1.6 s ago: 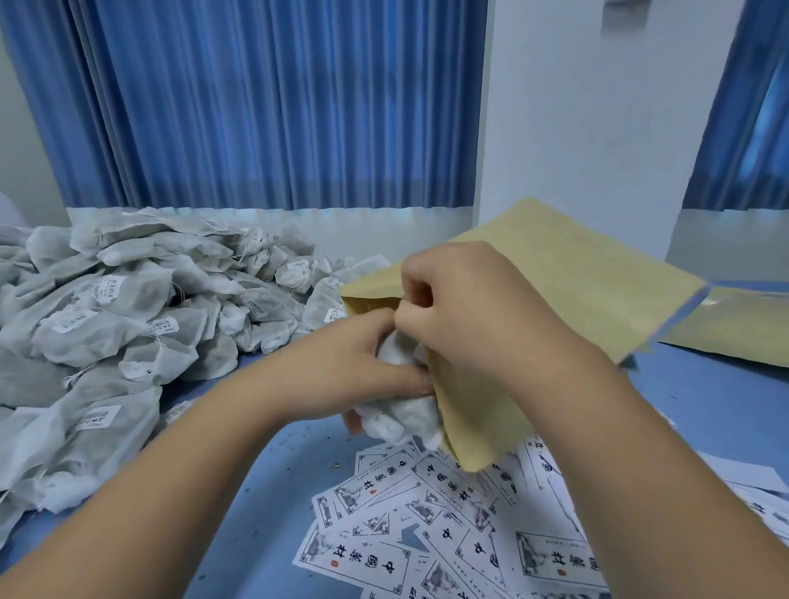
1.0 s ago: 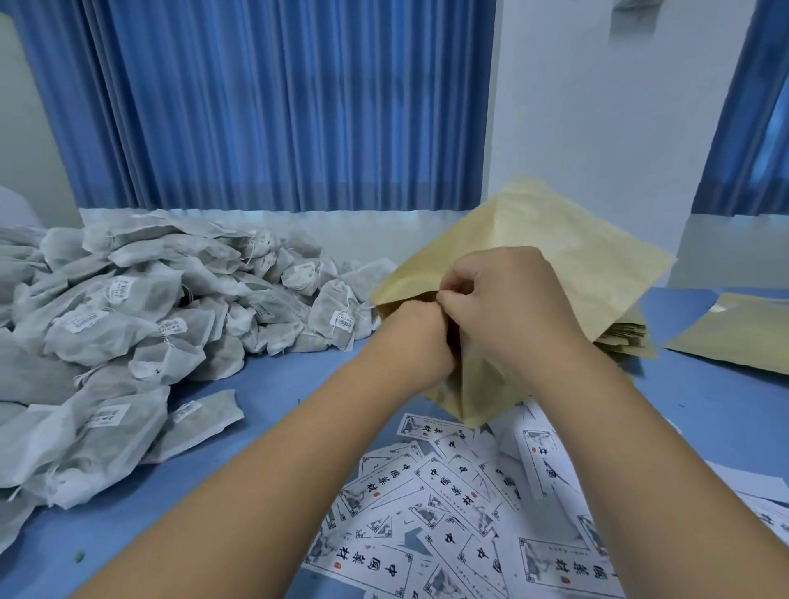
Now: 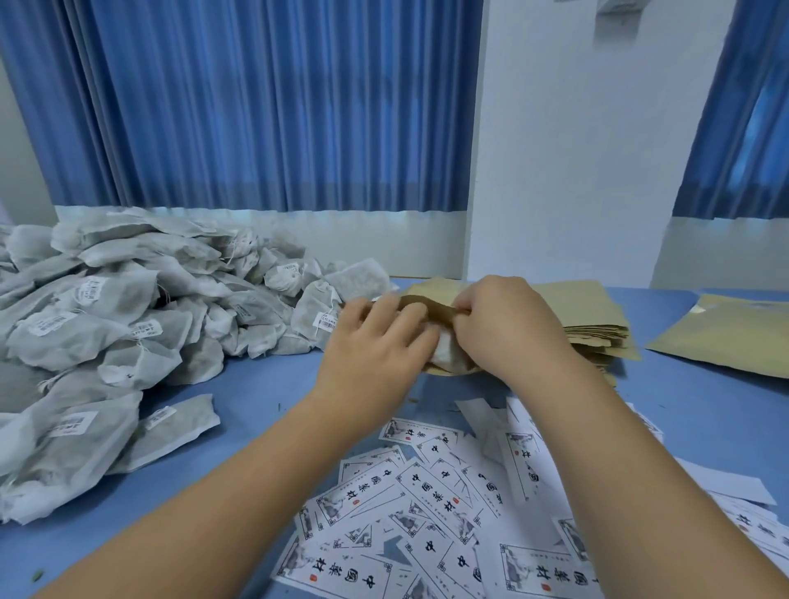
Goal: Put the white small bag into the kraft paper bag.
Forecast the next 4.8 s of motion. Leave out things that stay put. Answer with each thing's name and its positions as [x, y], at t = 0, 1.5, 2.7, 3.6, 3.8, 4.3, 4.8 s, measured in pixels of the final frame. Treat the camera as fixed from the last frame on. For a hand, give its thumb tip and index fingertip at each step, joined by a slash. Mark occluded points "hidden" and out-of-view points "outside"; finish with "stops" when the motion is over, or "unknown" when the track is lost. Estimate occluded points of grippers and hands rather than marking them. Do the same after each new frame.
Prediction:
kraft paper bag: [441, 315] [417, 337] [421, 322] [429, 318] [414, 320] [403, 320] [411, 333]
white small bag: [446, 350] [366, 353] [383, 347] hidden hidden hidden hidden
white small bag: [166, 431] [116, 430] [256, 396] [424, 368] [432, 360] [390, 370] [346, 380]
left hand: [404, 334]/[417, 337] [195, 419]/[189, 409] [283, 403]/[292, 373] [432, 373]/[412, 339] [423, 352]/[414, 350] [418, 341]/[417, 338] [207, 360]/[216, 351]
right hand: [471, 325]/[469, 337] [408, 337]/[398, 334] [423, 328]/[409, 324] [437, 312]/[421, 321] [431, 312]/[410, 314] [428, 308]/[409, 311] [387, 336]/[374, 328]

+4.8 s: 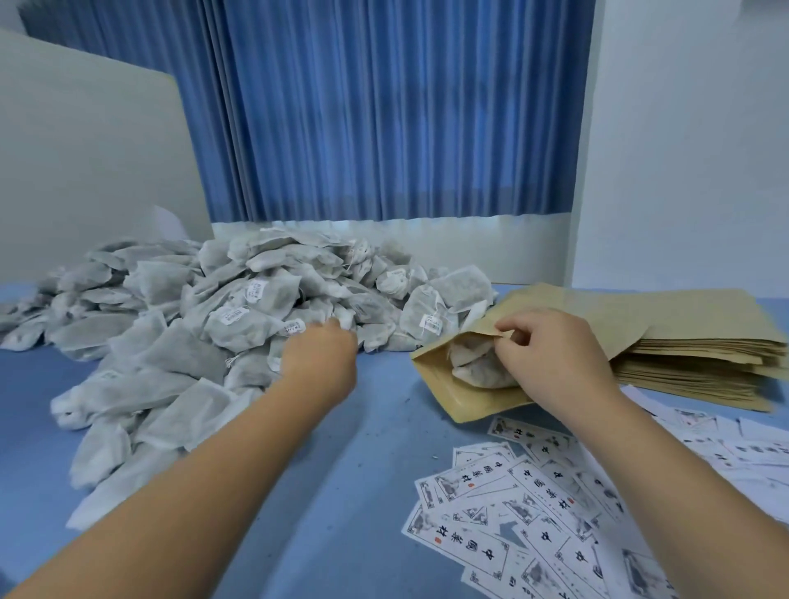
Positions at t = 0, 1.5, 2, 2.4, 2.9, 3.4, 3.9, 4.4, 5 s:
kraft paper bag: [524, 336] [533, 337] [545, 337] [548, 324] [581, 324] [570, 298] [528, 331] [542, 331] [594, 321]
white small bag: [483, 368] [518, 358] [519, 361] hidden hidden hidden hidden hidden hidden
white small bag: [291, 333] [426, 401] [457, 362] [510, 350] [529, 336] [535, 339] [541, 342] [535, 339] [562, 318]
left hand: [341, 350]/[346, 343] [420, 423]/[429, 387] [465, 377]/[454, 379] [519, 347]/[495, 348] [534, 341]/[534, 358] [511, 344]/[519, 358] [523, 339]/[531, 339] [500, 293]/[490, 320] [547, 285]/[565, 289]
right hand: [500, 337]/[487, 330] [538, 321]/[520, 319] [536, 327]/[517, 319] [523, 330]/[501, 313] [550, 314]/[555, 328] [516, 312]/[490, 294] [540, 299]/[522, 290] [580, 286]/[565, 267] [548, 372]/[555, 373]

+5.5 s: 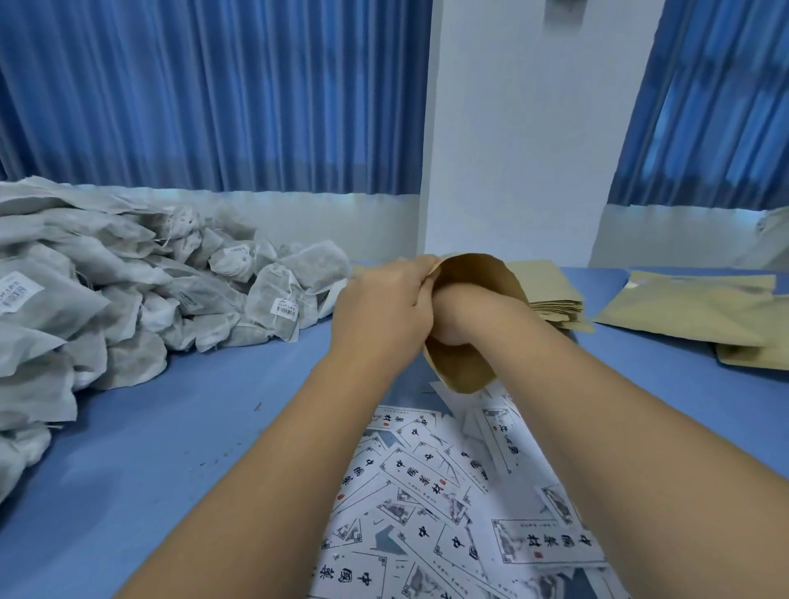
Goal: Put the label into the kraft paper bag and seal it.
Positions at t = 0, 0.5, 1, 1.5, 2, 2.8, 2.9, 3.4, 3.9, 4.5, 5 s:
kraft paper bag: [475, 309] [460, 318] [469, 322] [459, 303] [470, 301] [471, 299] [468, 295] [473, 301] [465, 307] [359, 463] [349, 447]
white small bag: [433, 300] [439, 307] [446, 311] hidden hidden hidden hidden hidden [444, 305] [344, 469] hidden
printed paper label: hidden [437, 486] [424, 417] hidden hidden hidden [435, 338] [437, 340] [445, 341] [350, 503] hidden
left hand: [429, 265]/[440, 271] [409, 270]/[419, 285] [427, 276]/[450, 273] [432, 273]/[444, 282] [428, 265]/[441, 279] [426, 256]/[438, 280] [422, 253]/[432, 280] [425, 254]/[436, 280] [415, 241]/[427, 267] [217, 524]/[320, 420] outside/[377, 510]
right hand: [420, 320]/[417, 320] [400, 441]/[422, 448] [442, 422]/[463, 449] [460, 334]/[458, 319] [434, 346]/[446, 361] [449, 357]/[453, 360] [445, 351]/[444, 356] [445, 344]/[440, 356] [486, 391]/[493, 293] [455, 491]/[466, 506] [455, 546]/[406, 544]

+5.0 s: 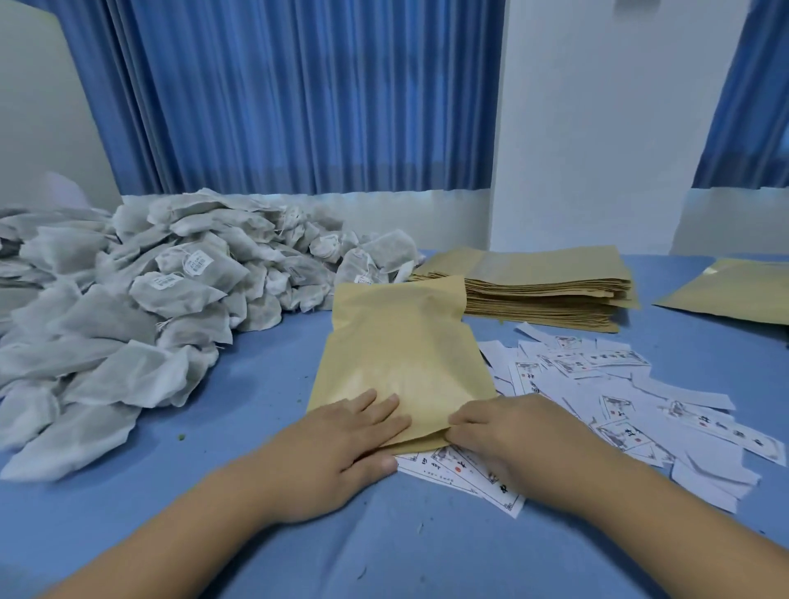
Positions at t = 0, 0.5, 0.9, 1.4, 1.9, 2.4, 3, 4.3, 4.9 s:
kraft paper bag: [401, 364] [402, 359] [403, 350] [403, 354] [401, 355] [406, 348] [415, 348] [415, 353] [422, 364]
left hand: [395, 456]/[418, 409] [401, 464]/[423, 423] [398, 430]/[380, 428] [318, 414]/[323, 413] [325, 413]/[325, 418] [351, 437]/[354, 428] [383, 430]/[387, 422] [329, 400]/[326, 404] [324, 384]/[339, 367]
right hand: [473, 440]/[438, 436] [467, 433]/[430, 425] [464, 414]/[444, 416] [494, 416]/[488, 410] [505, 415]/[495, 409] [488, 415]/[484, 413] [461, 411]/[468, 420] [470, 383]/[479, 395] [486, 386]/[495, 331]

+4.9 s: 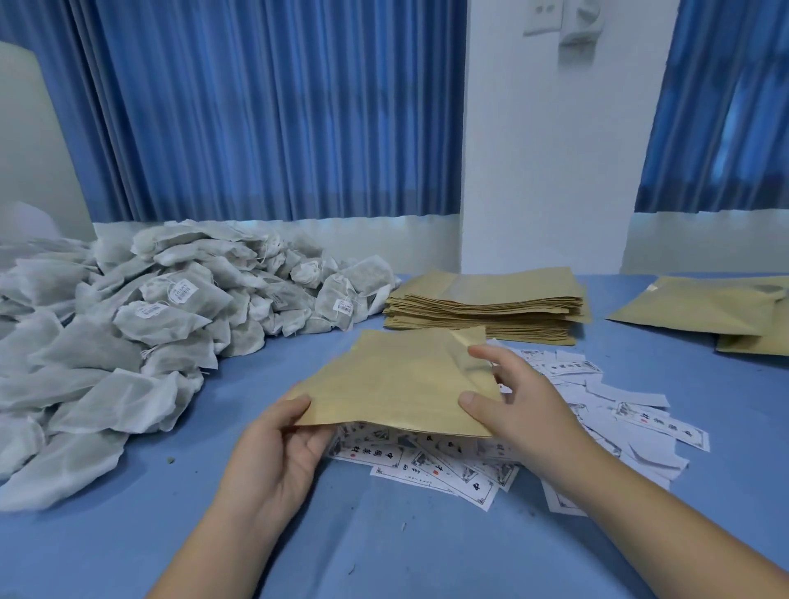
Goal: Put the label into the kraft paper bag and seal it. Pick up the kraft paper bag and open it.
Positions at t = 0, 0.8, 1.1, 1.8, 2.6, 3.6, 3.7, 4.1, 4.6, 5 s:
kraft paper bag: [401, 383] [782, 321] outside outside stops
kraft paper bag: [489, 287] [489, 287] [489, 287] [489, 287] [489, 287] [504, 297] [501, 311] [558, 363] [613, 437] [616, 438]
left hand: [311, 400]/[324, 384] [738, 302]/[721, 281] outside [616, 317]/[622, 315] [402, 352]/[413, 352] [494, 351]/[490, 354] [468, 351]/[474, 347] [459, 344]/[472, 338] [490, 350]/[496, 364] [511, 359]/[514, 363]
right hand: [457, 394]/[462, 345] outside outside [675, 345]/[668, 349] [528, 331]/[526, 285] [439, 312]/[436, 328] [424, 316]/[423, 332] [452, 296]/[468, 308] [490, 344]/[506, 382] [493, 331]/[485, 372]

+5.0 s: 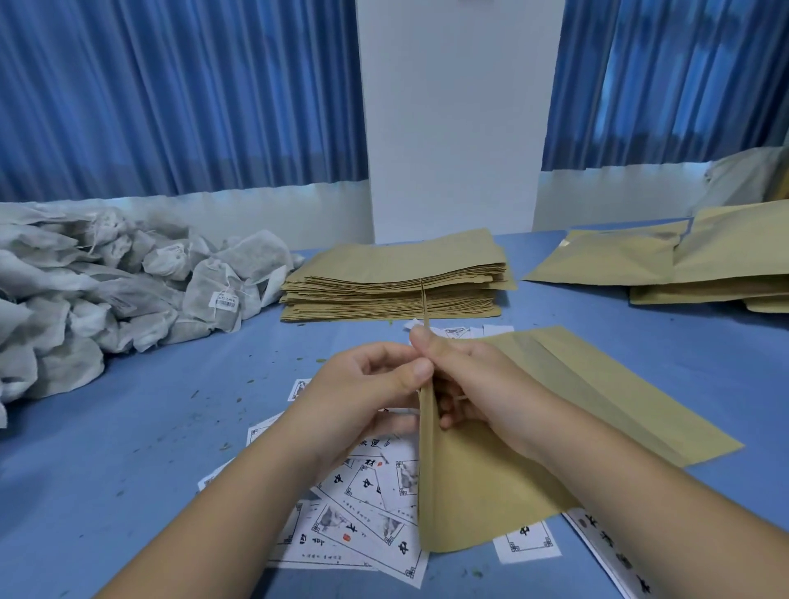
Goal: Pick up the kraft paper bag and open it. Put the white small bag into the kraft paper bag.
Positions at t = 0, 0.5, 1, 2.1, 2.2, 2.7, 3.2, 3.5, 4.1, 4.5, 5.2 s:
kraft paper bag: [561, 430] [557, 427] [574, 436] [570, 436] [548, 423] [450, 399] [399, 403] [407, 392] [400, 383] [400, 388] [416, 394]
white small bag: [133, 294] [133, 294] [133, 294] [133, 294] [133, 294] [133, 294] [133, 294] [133, 294] [133, 294] [148, 306] [175, 326]
left hand: [434, 363]/[439, 362] [427, 364]/[439, 363] [454, 387]/[427, 391] [445, 392]/[435, 357] [412, 385]/[415, 355] [320, 333]/[329, 347] [260, 370]/[265, 355] [194, 285]/[200, 292] [37, 294]/[52, 280] [140, 302]/[136, 290] [177, 302]/[199, 265]
right hand: [407, 327]/[404, 375] [411, 349]/[417, 366] [427, 356]/[445, 379] [429, 364]/[467, 374] [433, 361]/[466, 363] [299, 309]/[302, 302] [269, 314]/[261, 310] [275, 313]/[266, 309] [272, 318]/[265, 315] [271, 320]/[264, 317] [281, 312]/[272, 309]

